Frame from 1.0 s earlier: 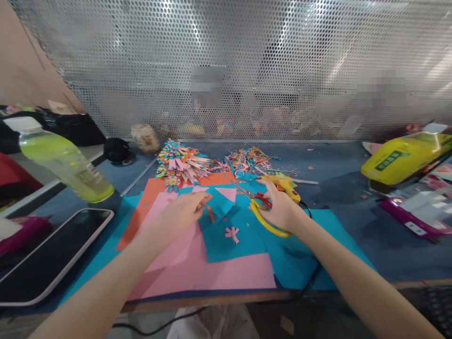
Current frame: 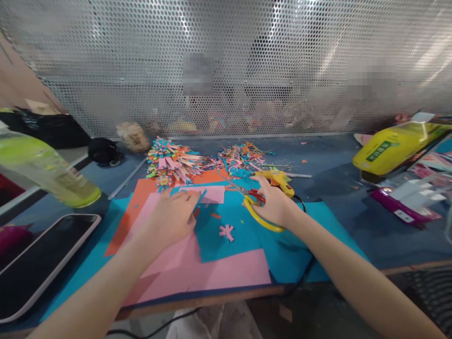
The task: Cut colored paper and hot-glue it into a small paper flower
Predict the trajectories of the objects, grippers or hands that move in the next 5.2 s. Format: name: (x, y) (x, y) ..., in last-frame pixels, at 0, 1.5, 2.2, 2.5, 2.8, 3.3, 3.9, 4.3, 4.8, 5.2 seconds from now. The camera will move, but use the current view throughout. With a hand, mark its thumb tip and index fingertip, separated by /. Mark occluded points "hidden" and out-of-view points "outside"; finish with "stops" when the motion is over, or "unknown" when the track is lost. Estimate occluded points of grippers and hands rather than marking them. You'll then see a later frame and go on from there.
yellow-handled scissors: (253, 203) (258, 195) (257, 193) (258, 193) (256, 197) (255, 203) (252, 207) (259, 194) (253, 201) (252, 201)
small orange paper piece: hidden hidden hidden (226, 190) (228, 190) (216, 188) (211, 191) (216, 197) (213, 200) (213, 200)
left hand: (193, 211)/(201, 193) (226, 191)/(239, 182) (221, 195)/(231, 177) (224, 193)/(228, 178) (223, 189)/(226, 190) (214, 186)/(211, 182) (213, 187)/(208, 183) (214, 197)/(220, 192) (215, 217)/(227, 208) (214, 213)/(224, 199)
right hand: (249, 202)/(251, 179) (254, 193)/(260, 173) (253, 193)/(261, 171) (254, 192)/(261, 171) (249, 197)/(254, 174) (245, 209)/(244, 185) (243, 212)/(240, 190) (250, 196)/(250, 178) (247, 201)/(250, 182) (249, 202)/(251, 180)

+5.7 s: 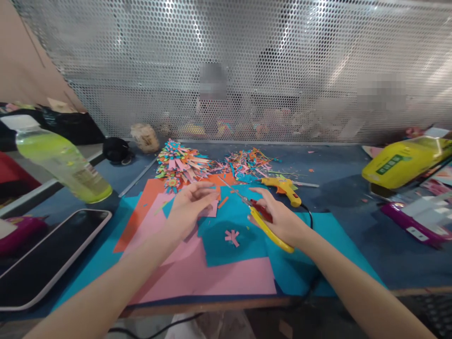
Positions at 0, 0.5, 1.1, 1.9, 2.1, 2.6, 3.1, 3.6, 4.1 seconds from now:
right hand: (250, 217)/(249, 192) (247, 225)/(244, 198) stops

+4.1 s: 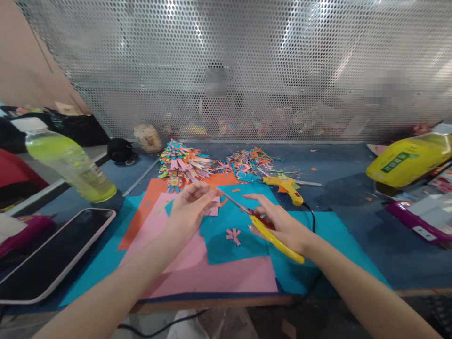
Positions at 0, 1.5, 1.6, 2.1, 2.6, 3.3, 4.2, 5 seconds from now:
yellow-handled scissors: (257, 219) (258, 220) (257, 219) (259, 214) (262, 209) (258, 209) (265, 204) (261, 205)
long orange paper strip: hidden hidden hidden hidden (173, 227) (179, 210) (230, 211) (237, 200)
small orange paper piece: (218, 192) (219, 194) (220, 195) (226, 202) (225, 218) stops
left hand: (218, 191)/(211, 188) (218, 193)/(212, 189) (219, 194)/(213, 190) (226, 201)/(220, 198) (205, 190)/(210, 185) (180, 208)/(186, 197) (229, 200)/(229, 196) (238, 207)/(236, 200)
right hand: (250, 225)/(244, 199) (252, 225)/(245, 199) (251, 226)/(245, 198) (250, 216)/(250, 192) (254, 209)/(258, 187) (252, 209)/(255, 190) (251, 208)/(262, 187) (249, 219)/(255, 192)

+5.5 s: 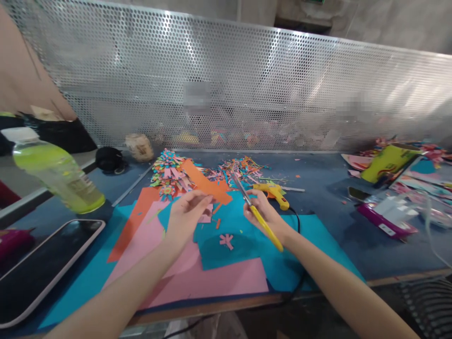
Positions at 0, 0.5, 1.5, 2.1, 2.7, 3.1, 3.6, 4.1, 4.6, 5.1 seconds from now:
yellow-handled scissors: (254, 210) (252, 216) (251, 219) (255, 211) (251, 220) stops
long orange paper strip: (206, 183) (185, 174) (194, 173) (194, 177) (190, 172) (191, 174) (198, 178) (198, 178) (203, 180) (212, 188)
left hand: (212, 197)/(209, 198) (201, 190)/(197, 188) (203, 191)/(199, 187) (193, 187)/(185, 183) (200, 192)/(196, 187) (203, 194)/(197, 189) (207, 197)/(201, 191) (209, 196)/(202, 192) (210, 198)/(193, 179) (210, 197)/(197, 179)
right hand: (243, 214)/(245, 195) (241, 222)/(240, 199) (240, 226)/(242, 206) (241, 211)/(251, 212) (238, 224)/(245, 217) (237, 228)/(246, 220) (237, 227)/(245, 220) (237, 228)/(246, 220) stops

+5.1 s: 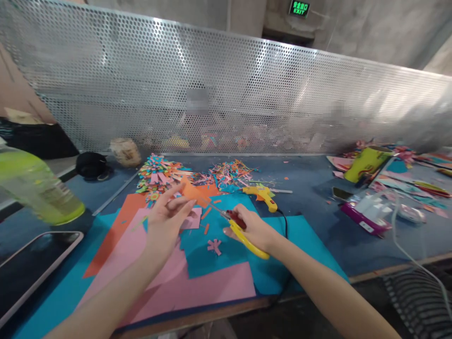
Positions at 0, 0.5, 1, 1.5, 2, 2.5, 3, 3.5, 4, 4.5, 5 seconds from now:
long orange paper strip: (196, 193) (186, 187) (185, 185) (177, 183) (175, 181) (180, 183) (181, 183) (177, 183) (173, 184) (176, 182) (179, 185)
left hand: (195, 202)/(183, 184) (193, 201)/(178, 185) (194, 201)/(186, 196) (191, 200)/(187, 201) (191, 201)/(185, 204) (191, 200)/(188, 200) stops

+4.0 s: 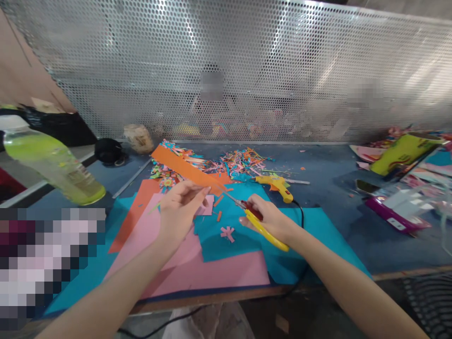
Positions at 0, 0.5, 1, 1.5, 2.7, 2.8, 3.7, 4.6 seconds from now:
long orange paper strip: (187, 170) (190, 168) (193, 171) (196, 173) (203, 178) (204, 179) (207, 183) (213, 186)
left hand: (209, 189)/(205, 188) (209, 189)/(204, 187) (209, 188)/(205, 188) (208, 187)/(206, 189) (213, 191)/(209, 197) (213, 191)/(210, 197) (210, 188)/(209, 193) (215, 191)/(210, 200)

